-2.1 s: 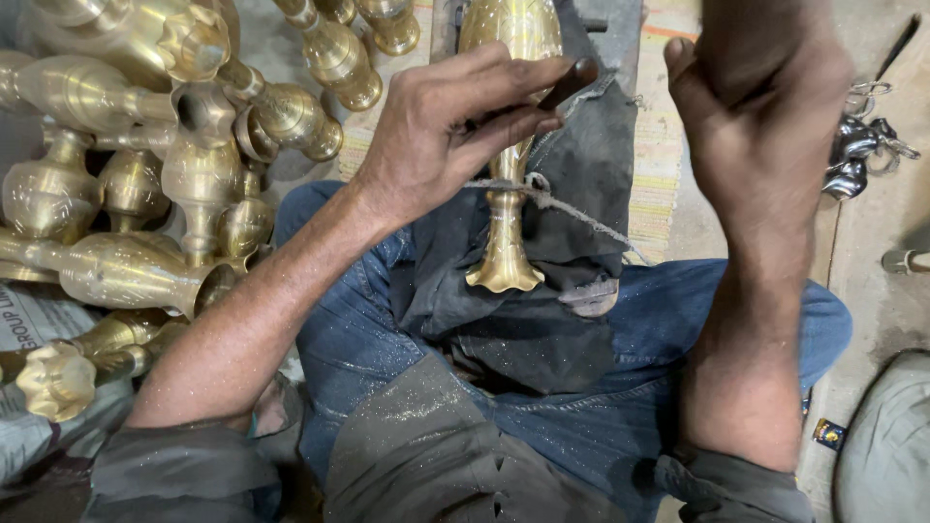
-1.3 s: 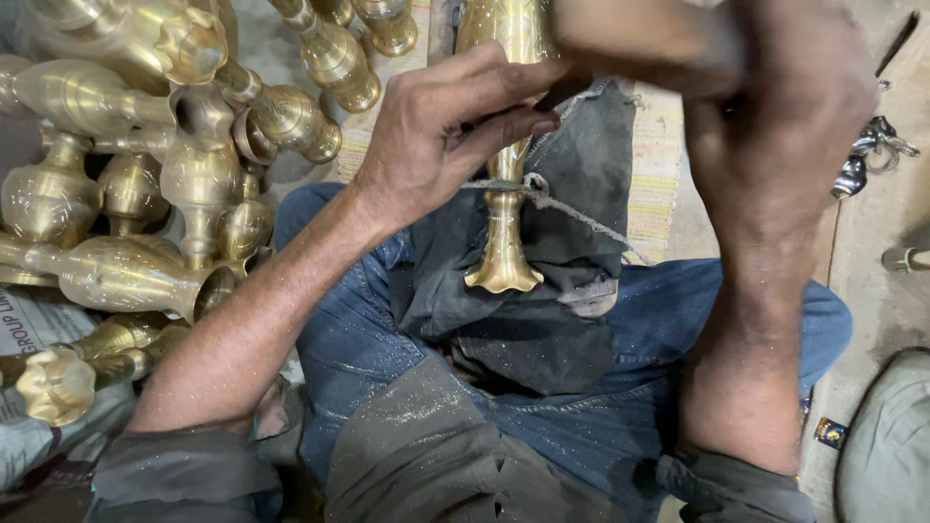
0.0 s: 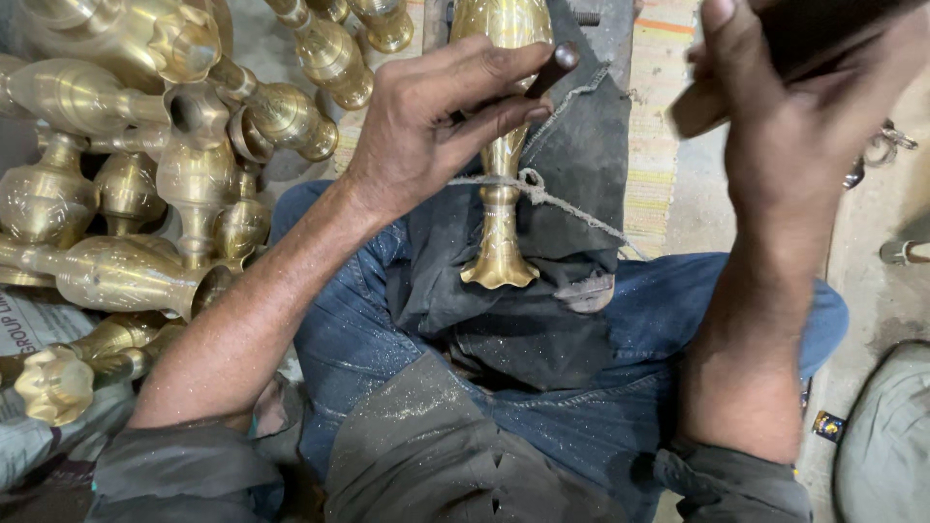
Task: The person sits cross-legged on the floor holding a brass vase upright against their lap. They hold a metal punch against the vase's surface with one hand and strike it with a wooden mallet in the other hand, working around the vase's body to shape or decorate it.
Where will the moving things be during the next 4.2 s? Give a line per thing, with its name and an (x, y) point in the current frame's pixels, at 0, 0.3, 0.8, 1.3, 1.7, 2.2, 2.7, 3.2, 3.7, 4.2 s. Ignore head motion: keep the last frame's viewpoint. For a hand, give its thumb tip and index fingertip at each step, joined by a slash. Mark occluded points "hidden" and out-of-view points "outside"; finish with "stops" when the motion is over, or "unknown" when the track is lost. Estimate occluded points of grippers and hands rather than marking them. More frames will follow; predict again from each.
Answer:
wooden mallet: (806, 41) (795, 39) (798, 39) (637, 35) (619, 35) (719, 44) (612, 54) (615, 46) (649, 34) (729, 35)
metal punch: (549, 76) (550, 73) (548, 76) (524, 95) (540, 104) (535, 97) (532, 102) (540, 98) (545, 91) (547, 91)
left hand: (534, 120)/(544, 62) (535, 123)/(546, 53) (533, 120)/(544, 57) (521, 131)/(520, 88) (530, 149)/(531, 104) (522, 145)/(524, 90) (533, 141)/(533, 91) (530, 142)/(533, 88) (536, 139)/(539, 76) (529, 139)/(540, 77)
right hand: (722, 29)/outside (712, 48)/outside (701, 53)/(731, 56) (693, 83)/(717, 49) (671, 80)/(703, 39) (674, 83)/(704, 95) (657, 76)/(693, 63) (651, 65)/(690, 72) (671, 85)/(693, 89) (668, 50)/(706, 53)

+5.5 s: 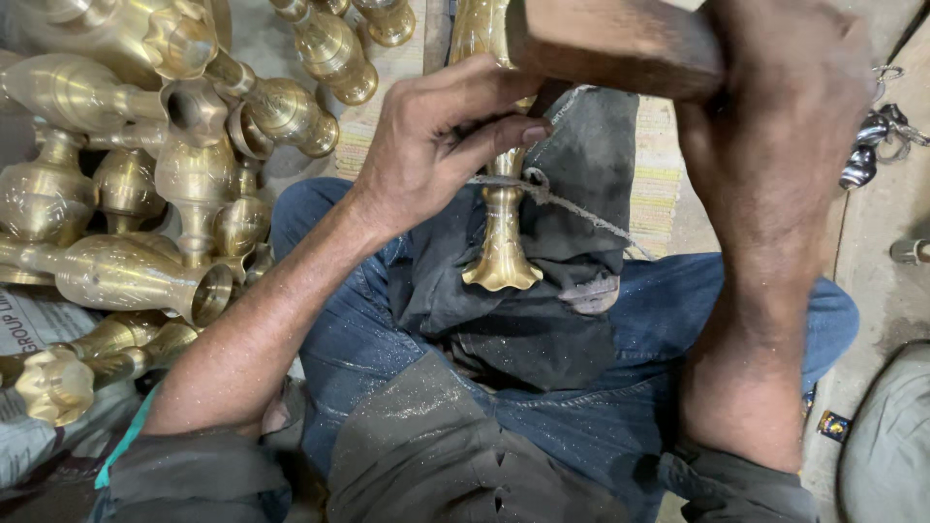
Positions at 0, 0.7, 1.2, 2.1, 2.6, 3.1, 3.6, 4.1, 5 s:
wooden mallet: (632, 44) (640, 44) (649, 36) (661, 37) (633, 52) (664, 50) (727, 45) (774, 50) (744, 9)
metal punch: (545, 99) (543, 102) (523, 79) (533, 90) (526, 104) (533, 94) (538, 90) (538, 94) (527, 98)
left hand: (534, 136)/(536, 99) (530, 140)/(543, 84) (516, 115)/(535, 72) (520, 139)/(529, 80) (522, 132)/(527, 87) (526, 131)/(537, 72) (525, 131)/(537, 74) (522, 135)/(541, 74) (512, 130)/(527, 79)
right hand: (683, 68)/(715, 75) (700, 80)/(725, 39) (710, 77)/(723, 18) (684, 81)/(732, 58) (697, 71)/(729, 46) (699, 76)/(740, 51) (724, 90)/(744, 60) (683, 57)/(741, 8) (688, 56)/(728, 32)

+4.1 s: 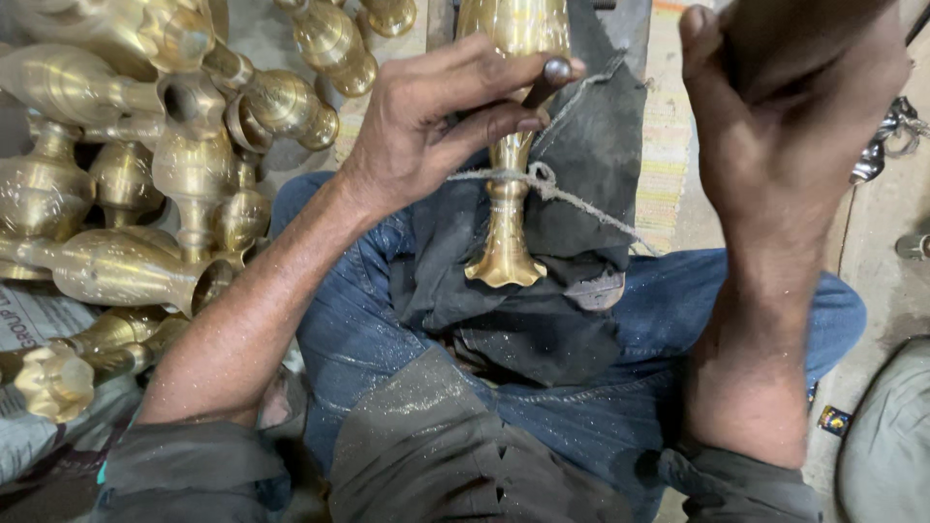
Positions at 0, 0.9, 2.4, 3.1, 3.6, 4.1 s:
wooden mallet: (792, 41) outside (777, 11) (753, 17) (607, 62) (614, 76)
left hand: (528, 128)/(548, 65) (518, 123)/(534, 70) (511, 124)/(530, 73) (511, 124)/(528, 70) (509, 122)/(517, 87) (494, 133)/(495, 113)
right hand: (696, 48)/outside (701, 46)/(743, 21) (727, 57)/(745, 4) (720, 25)/outside (731, 33)/(717, 4) (726, 69)/(717, 25)

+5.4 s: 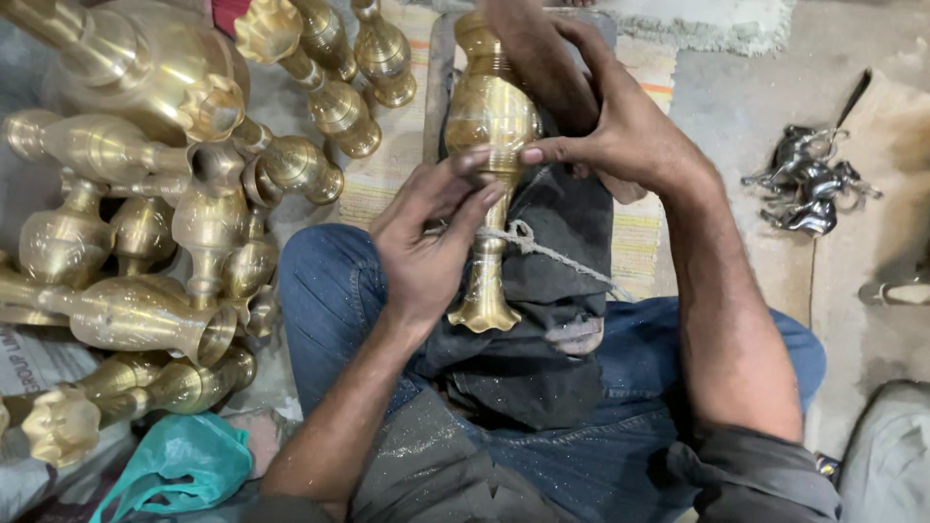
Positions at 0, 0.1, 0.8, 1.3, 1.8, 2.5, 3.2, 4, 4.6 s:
wooden mallet: (549, 61) (560, 68) (542, 164) (542, 156) (542, 153) (541, 148) (550, 127) (631, 97) (652, 107)
metal punch: (472, 174) (491, 172) hidden hidden hidden hidden (492, 177) (503, 156) (503, 155)
brass vase with fluted rim: (490, 153) (490, 149) (495, 176) stops
left hand: (491, 197)/(473, 154) (508, 193)/(499, 154) (491, 200)/(478, 182) (486, 197)/(476, 183) (489, 198)/(472, 177) (496, 192)/(487, 170) (501, 189)/(483, 153) (511, 189)/(495, 141) (513, 187)/(496, 138)
right hand: (528, 166)/(550, 25) (538, 145)/(575, 24) (673, 140)/(670, 112) (650, 119)/(644, 116) (666, 128)/(647, 113) (662, 128)/(643, 110) (668, 135)/(655, 101) (648, 135)/(649, 94) (649, 117)/(656, 81)

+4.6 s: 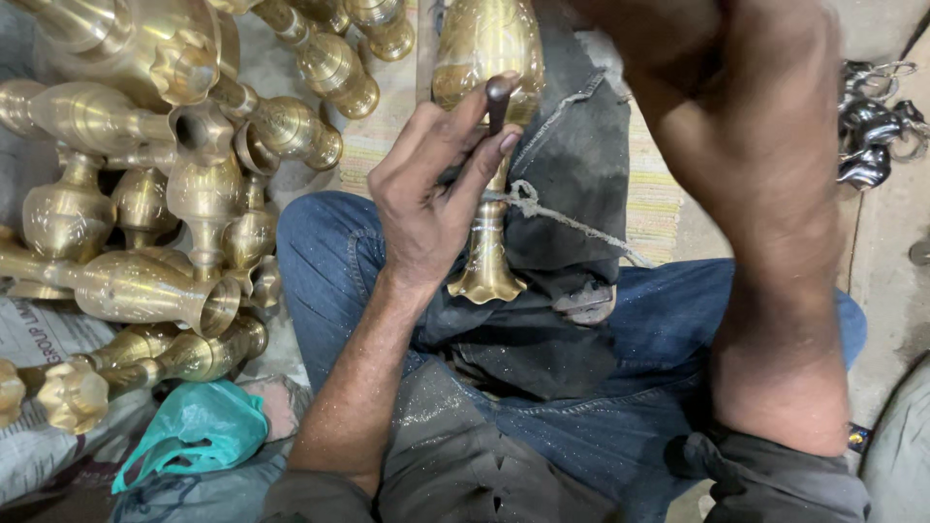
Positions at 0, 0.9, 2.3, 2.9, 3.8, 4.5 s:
wooden mallet: (668, 36) (665, 39) (559, 42) (557, 66) outside outside
metal punch: (497, 106) (499, 104) (496, 114) (497, 129) (354, 117) (458, 138)
brass vase with fluted rim: (488, 128) (488, 128) (488, 128) (488, 128) (479, 104) (488, 104)
left hand: (510, 143)/(488, 86) (511, 149)/(486, 91) (508, 151)/(484, 90) (504, 158)/(490, 117) (382, 130)/(352, 93) (489, 135)/(463, 103)
right hand: (665, 50)/(672, 2) (631, 70)/(653, 21) (632, 59)/(650, 38) (669, 86)/(669, 67) (508, 117)/outside (556, 62)/outside

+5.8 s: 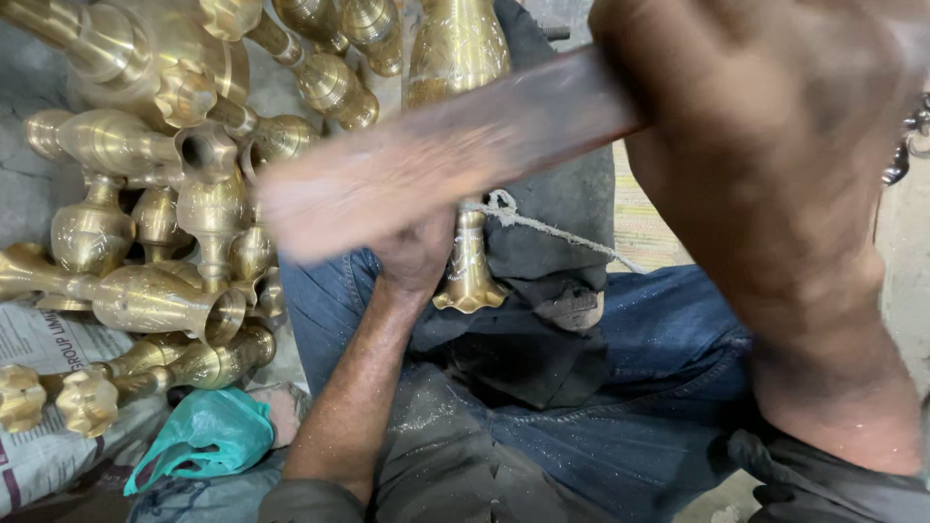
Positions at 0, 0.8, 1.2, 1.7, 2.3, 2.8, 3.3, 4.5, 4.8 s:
wooden mallet: (472, 145) (468, 136) (475, 88) (470, 122) (470, 112) (488, 69) (493, 96) (644, 27) (526, 66)
metal punch: hidden hidden hidden hidden hidden (460, 147) hidden (480, 118) (478, 133)
left hand: (456, 183)/(445, 170) (465, 176)/(451, 160) (461, 167)/(442, 151) (466, 171)/(452, 156) (467, 168)/(451, 152) (477, 160)/(454, 138) (480, 154)/(467, 128) (489, 155)/(473, 103) (485, 155)/(468, 120)
right hand: (651, 94)/(644, 54) (663, 78)/(648, 63) (646, 40)/(621, 32) (631, 62)/(622, 57) (638, 61)/(631, 59) (650, 69)/(634, 41) (667, 61)/(644, 34) (657, 34)/outside (640, 49)/(615, 0)

